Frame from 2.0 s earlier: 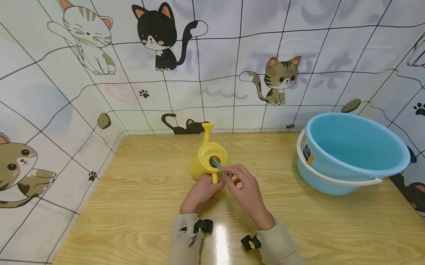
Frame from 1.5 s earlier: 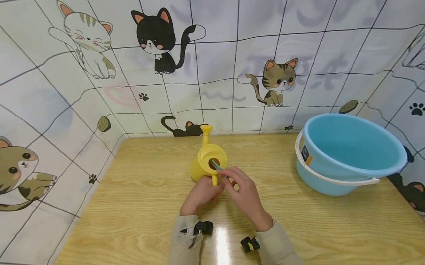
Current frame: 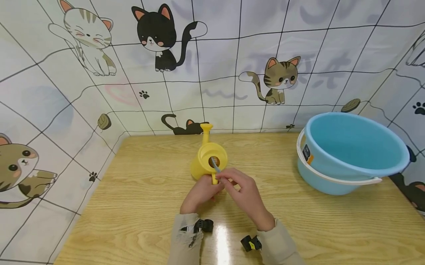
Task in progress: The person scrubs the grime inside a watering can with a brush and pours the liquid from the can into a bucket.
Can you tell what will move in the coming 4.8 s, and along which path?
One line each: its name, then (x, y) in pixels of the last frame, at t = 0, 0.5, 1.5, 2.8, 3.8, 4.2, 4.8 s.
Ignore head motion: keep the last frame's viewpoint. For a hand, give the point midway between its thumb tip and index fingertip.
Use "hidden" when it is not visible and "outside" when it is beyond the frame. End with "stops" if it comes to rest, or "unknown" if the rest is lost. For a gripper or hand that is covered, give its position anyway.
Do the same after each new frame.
right hand: (222, 179) (221, 180) (234, 171) (227, 176) (227, 174) (228, 171) (231, 176)

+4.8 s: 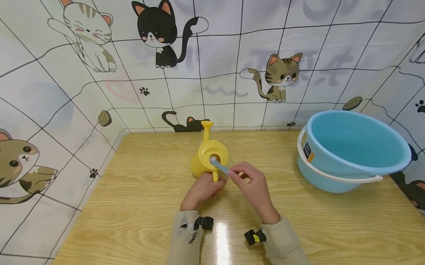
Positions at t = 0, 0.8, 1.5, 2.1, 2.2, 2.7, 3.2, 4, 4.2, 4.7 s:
right hand: (231, 173) (236, 165) (241, 163) (234, 165) (232, 166) (234, 165) (236, 163) (227, 171) (229, 169) (230, 167)

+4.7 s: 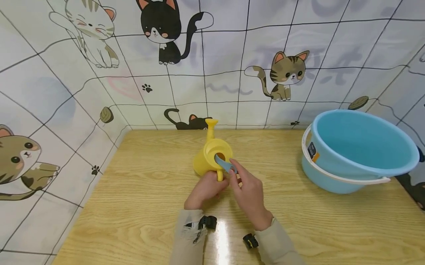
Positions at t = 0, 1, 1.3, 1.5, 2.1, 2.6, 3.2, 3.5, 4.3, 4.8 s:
right hand: (234, 167) (240, 164) (239, 163) (235, 166) (236, 167) (243, 164) (239, 169) (243, 168) (237, 173) (238, 168)

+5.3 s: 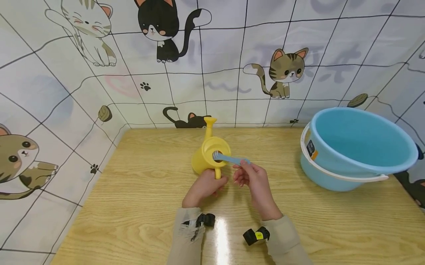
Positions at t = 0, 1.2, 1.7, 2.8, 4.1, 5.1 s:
small blue brush: (232, 159) (231, 159) (229, 160) (231, 160) (220, 166) (224, 164)
right hand: (241, 165) (237, 164) (234, 166) (242, 160) (223, 176) (228, 170)

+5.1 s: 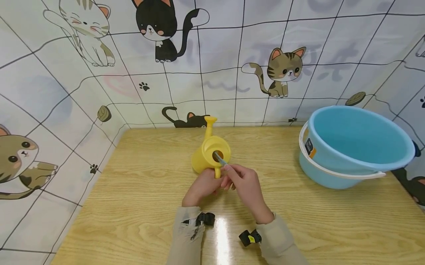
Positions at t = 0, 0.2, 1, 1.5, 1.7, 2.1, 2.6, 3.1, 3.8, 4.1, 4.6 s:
right hand: (226, 169) (227, 169) (224, 171) (225, 169) (232, 166) (231, 169) (231, 169) (231, 167) (238, 161) (237, 161) (232, 164)

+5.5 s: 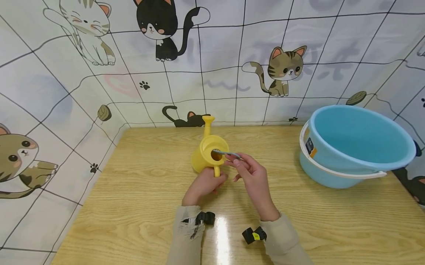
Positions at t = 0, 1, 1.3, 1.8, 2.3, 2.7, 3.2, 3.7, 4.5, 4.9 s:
small blue brush: (227, 153) (229, 160) (230, 159) (228, 160) stops
right hand: (236, 158) (242, 163) (243, 163) (238, 162) (231, 167) (236, 164) (241, 163) (243, 163) (240, 160) (237, 160)

